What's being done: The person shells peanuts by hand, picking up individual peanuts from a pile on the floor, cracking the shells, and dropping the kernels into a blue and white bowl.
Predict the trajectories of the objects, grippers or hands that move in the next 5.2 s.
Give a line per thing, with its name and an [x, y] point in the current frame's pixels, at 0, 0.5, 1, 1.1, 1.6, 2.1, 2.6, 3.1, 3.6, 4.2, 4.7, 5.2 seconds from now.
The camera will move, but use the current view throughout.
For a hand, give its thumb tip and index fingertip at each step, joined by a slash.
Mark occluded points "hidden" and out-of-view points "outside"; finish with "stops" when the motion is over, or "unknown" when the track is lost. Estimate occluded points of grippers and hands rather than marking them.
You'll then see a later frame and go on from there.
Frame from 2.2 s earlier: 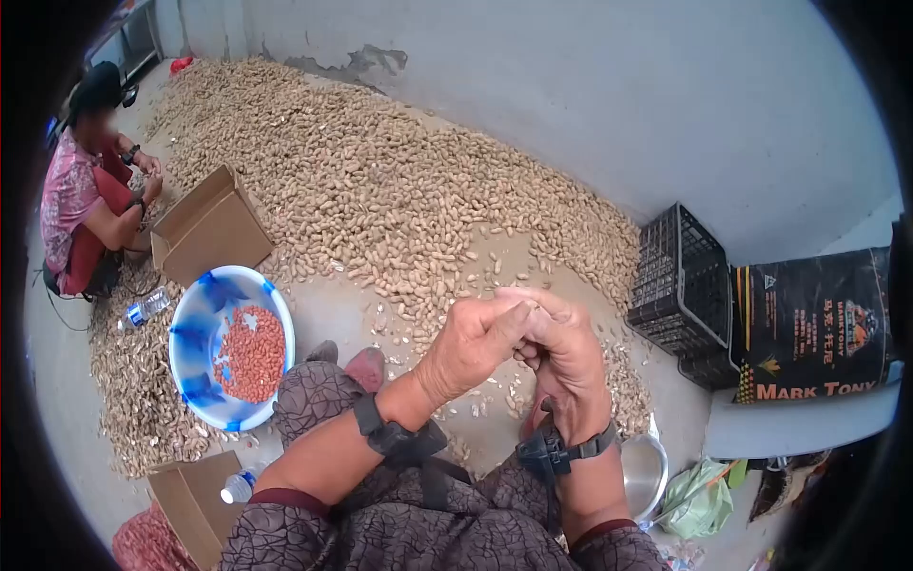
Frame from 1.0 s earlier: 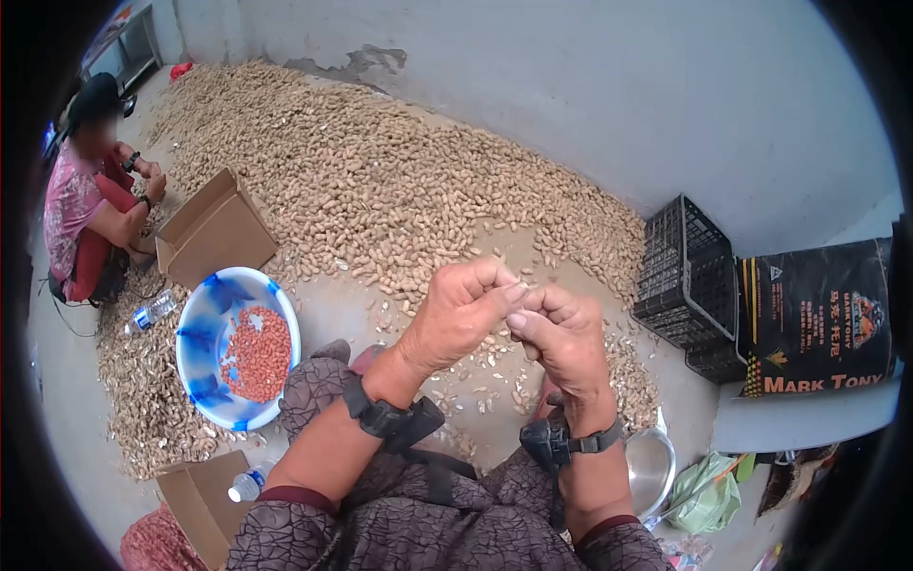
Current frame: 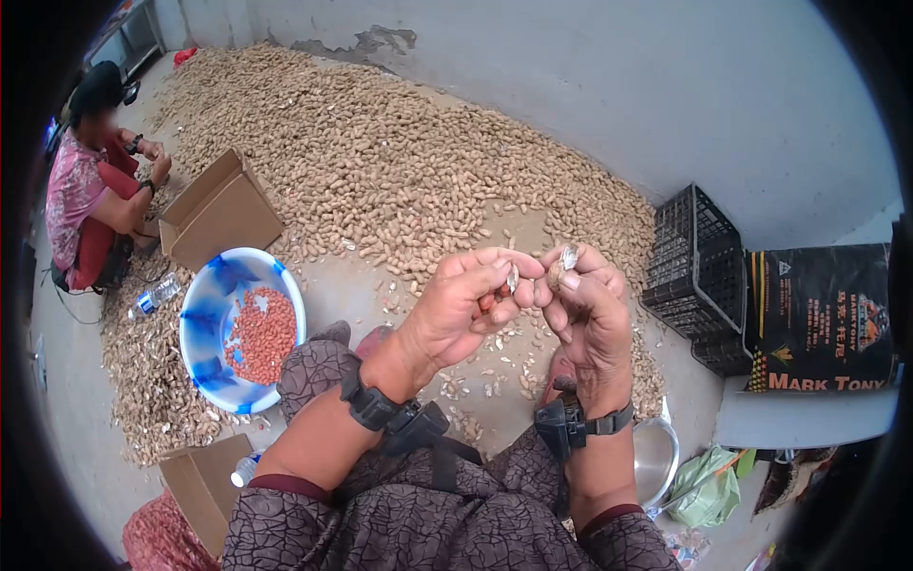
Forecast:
peanut pod: [565, 263] [582, 261] [521, 278] [520, 273] [525, 284] [535, 298] [532, 297] [532, 299] [524, 283] [543, 301] hidden hidden
handful of red peanut kernels: [488, 301] hidden hidden hidden hidden hidden hidden hidden [493, 310] [490, 309] [521, 324] hidden
left hand: [507, 266]/[532, 268] [517, 349]/[546, 321] [528, 295]/[525, 281] [521, 285]/[513, 282] [530, 286]/[527, 294] [510, 294]/[511, 330] [528, 290]/[519, 325] [527, 291]/[535, 327] [511, 262]/[529, 258] [499, 258]/[517, 289] [548, 326]/[557, 321] [517, 266]/[526, 273]
right hand: [569, 274]/[551, 262] [590, 275]/[571, 264] [523, 299]/[522, 285] [520, 303]/[517, 289] [530, 304]/[533, 303] [541, 306]/[532, 285] [515, 316]/[529, 307] [542, 302]/[544, 308] [533, 297]/[530, 278] [550, 300]/[548, 292] [581, 245]/[527, 275] [545, 281]/[540, 282]

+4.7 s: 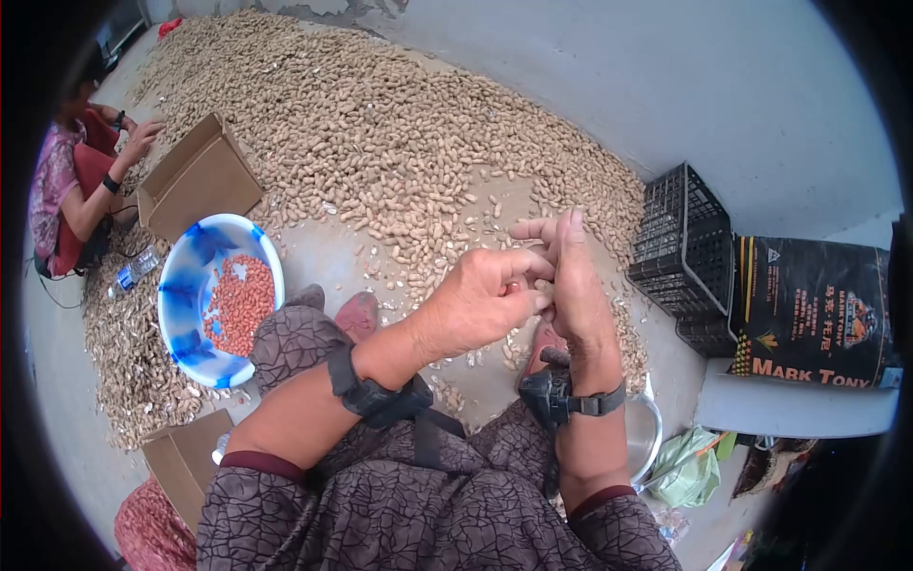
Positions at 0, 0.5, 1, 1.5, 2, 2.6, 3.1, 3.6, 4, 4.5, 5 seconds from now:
peanut pod: hidden [522, 246] [526, 245] [505, 250] [519, 240] [527, 249] [535, 250] [541, 247] [531, 244] [518, 230] [522, 233]
left hand: [540, 292]/[550, 288] [510, 226]/[519, 235] [522, 244]/[536, 227] [502, 219]/[511, 248] [513, 237]/[530, 245] [518, 257]/[546, 252] [537, 259]/[557, 269] [536, 262]/[547, 278] [514, 241]/[546, 246] [499, 221]/[533, 230] [509, 221]/[529, 217]
right hand: [578, 208]/[517, 238] [540, 244]/[534, 245] [544, 243]/[540, 243] [521, 250]/[523, 257] [514, 257]/[507, 233] [530, 255]/[503, 233] [536, 262]/[508, 241] [536, 254]/[507, 233] [517, 260]/[498, 237] [504, 244]/[491, 230] [523, 243]/[526, 239]

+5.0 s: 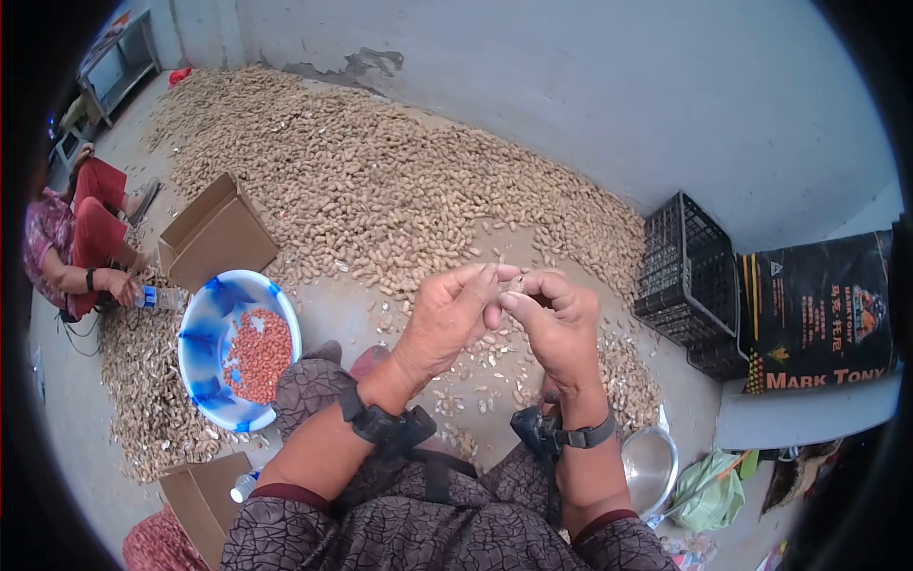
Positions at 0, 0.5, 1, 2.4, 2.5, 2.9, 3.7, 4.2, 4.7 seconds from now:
peanut pod: [508, 287] [511, 303] [508, 309] [518, 306] [519, 308] [523, 302] [519, 310] [518, 310] [512, 320]
handful of red peanut kernels: hidden hidden hidden hidden hidden [478, 329] hidden hidden [494, 320]
left hand: [495, 278]/[514, 272] [503, 297]/[509, 301] [498, 307]/[508, 303] [508, 293]/[517, 306] [510, 297]/[518, 311] [500, 291]/[519, 309] [510, 311]/[513, 318] [527, 319]/[524, 326] [523, 328]/[527, 332]
right hand: [509, 296]/[512, 293] [506, 314]/[506, 317] [506, 320]/[509, 324] [517, 315]/[517, 302] [521, 318]/[518, 306] [536, 310]/[529, 304] [523, 319]/[518, 308] [532, 308]/[526, 311] [551, 301]/[540, 310]

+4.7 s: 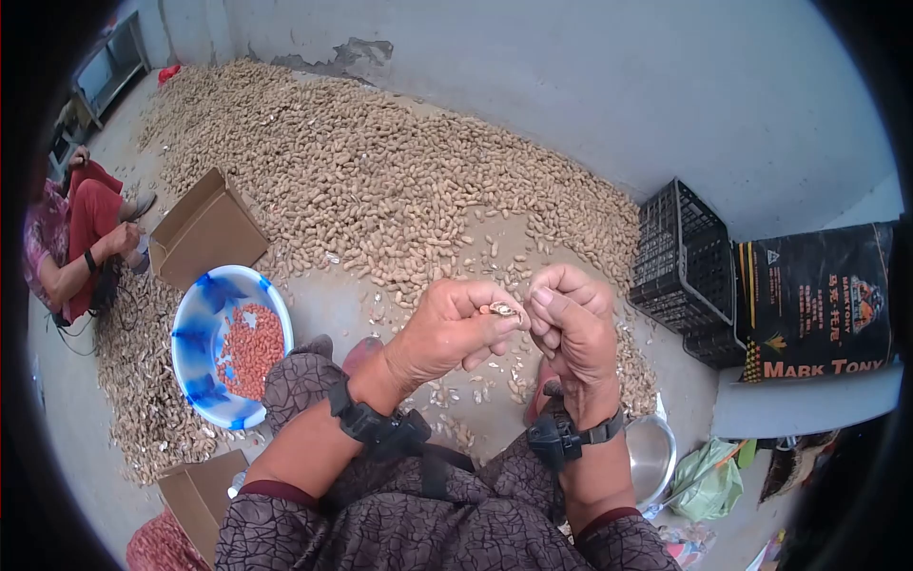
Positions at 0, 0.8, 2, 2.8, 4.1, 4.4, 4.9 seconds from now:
handful of red peanut kernels: [485, 310] [487, 310] hidden [443, 346] [315, 264] [318, 276] [331, 280]
left hand: [516, 318]/[520, 322] [525, 326]/[510, 324] [489, 272]/[498, 309] [476, 312]/[481, 328] [294, 233]/[309, 249] [297, 240]/[313, 258] [311, 245]/[325, 262]
right hand: [544, 290]/[533, 299] [535, 318]/[528, 313] [512, 297]/[506, 290] [498, 300]/[500, 300] [444, 336]/[442, 339] [448, 359]/[454, 360] [458, 344]/[456, 349]

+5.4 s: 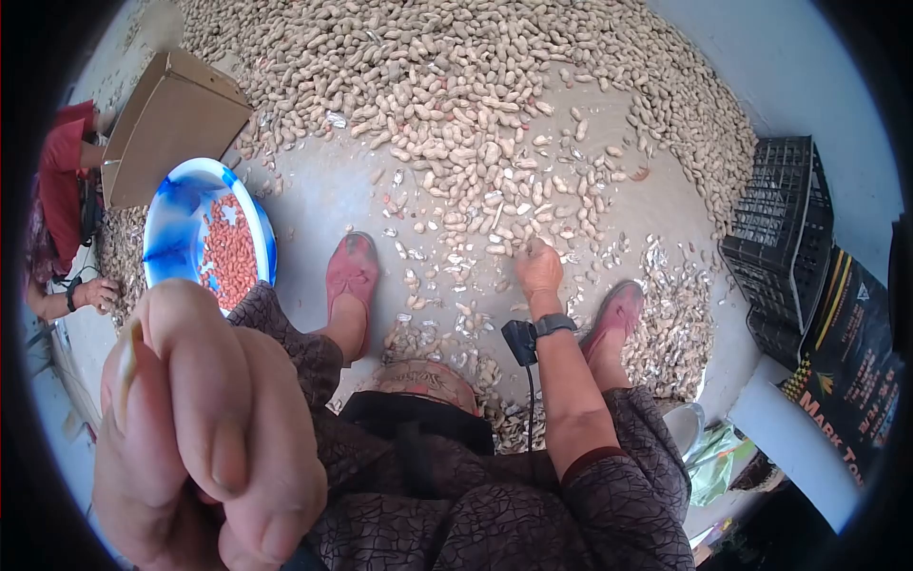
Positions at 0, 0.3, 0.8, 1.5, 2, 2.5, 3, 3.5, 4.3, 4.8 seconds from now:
handful of red peanut kernels: [208, 495] [230, 532] [41, 279] hidden hidden hidden hidden hidden hidden hidden
handful of unshelled peanuts: [532, 248] [537, 270] [546, 301] [668, 527] [700, 510] [671, 567] hidden hidden hidden hidden
peanut pod: hidden hidden hidden [662, 504] [746, 478] [723, 537] [707, 545] [702, 552] [694, 563] [698, 539]
left hand: [131, 339]/[191, 440] [142, 375]/[212, 460] unknown
right hand: [518, 254]/[527, 250] [534, 255]/[525, 248] [541, 272]/[524, 264] [709, 498]/[663, 499] [775, 453]/[728, 467] outside/[742, 472] outside/[694, 500] [702, 551]/[676, 482] outside/[653, 543] [675, 533]/[701, 496]

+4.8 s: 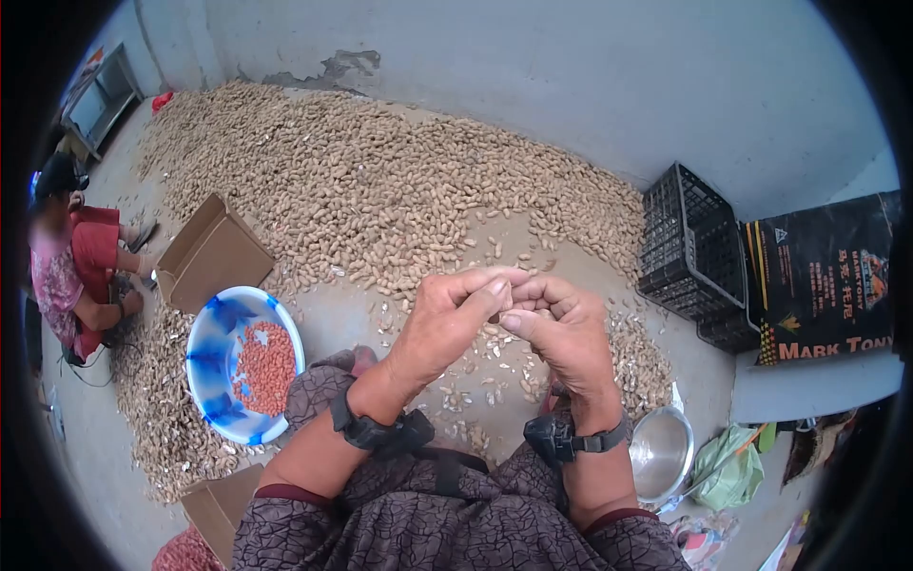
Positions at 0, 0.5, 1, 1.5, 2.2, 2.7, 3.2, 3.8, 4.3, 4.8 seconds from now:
peanut pod: [516, 310] [513, 305] [520, 309] [503, 294] [501, 292] [514, 301] [522, 308] [511, 316] hidden hidden
left hand: [503, 287]/[520, 280] [509, 298]/[508, 303] [514, 304]/[511, 319] [490, 282]/[505, 294] [491, 284]/[499, 303] [517, 315]/[518, 305] [508, 317]/[529, 305] [502, 320]/[524, 309] [512, 294]/[530, 286] [524, 332]/[520, 324]
right hand: [505, 314]/[508, 299] [503, 324]/[516, 325] [518, 317]/[518, 311] [513, 292]/[507, 288] [513, 287]/[513, 286] [530, 285]/[528, 290] [538, 292]/[538, 295] [666, 282]/[668, 298] [569, 262]/[523, 296] [552, 260]/[501, 288]

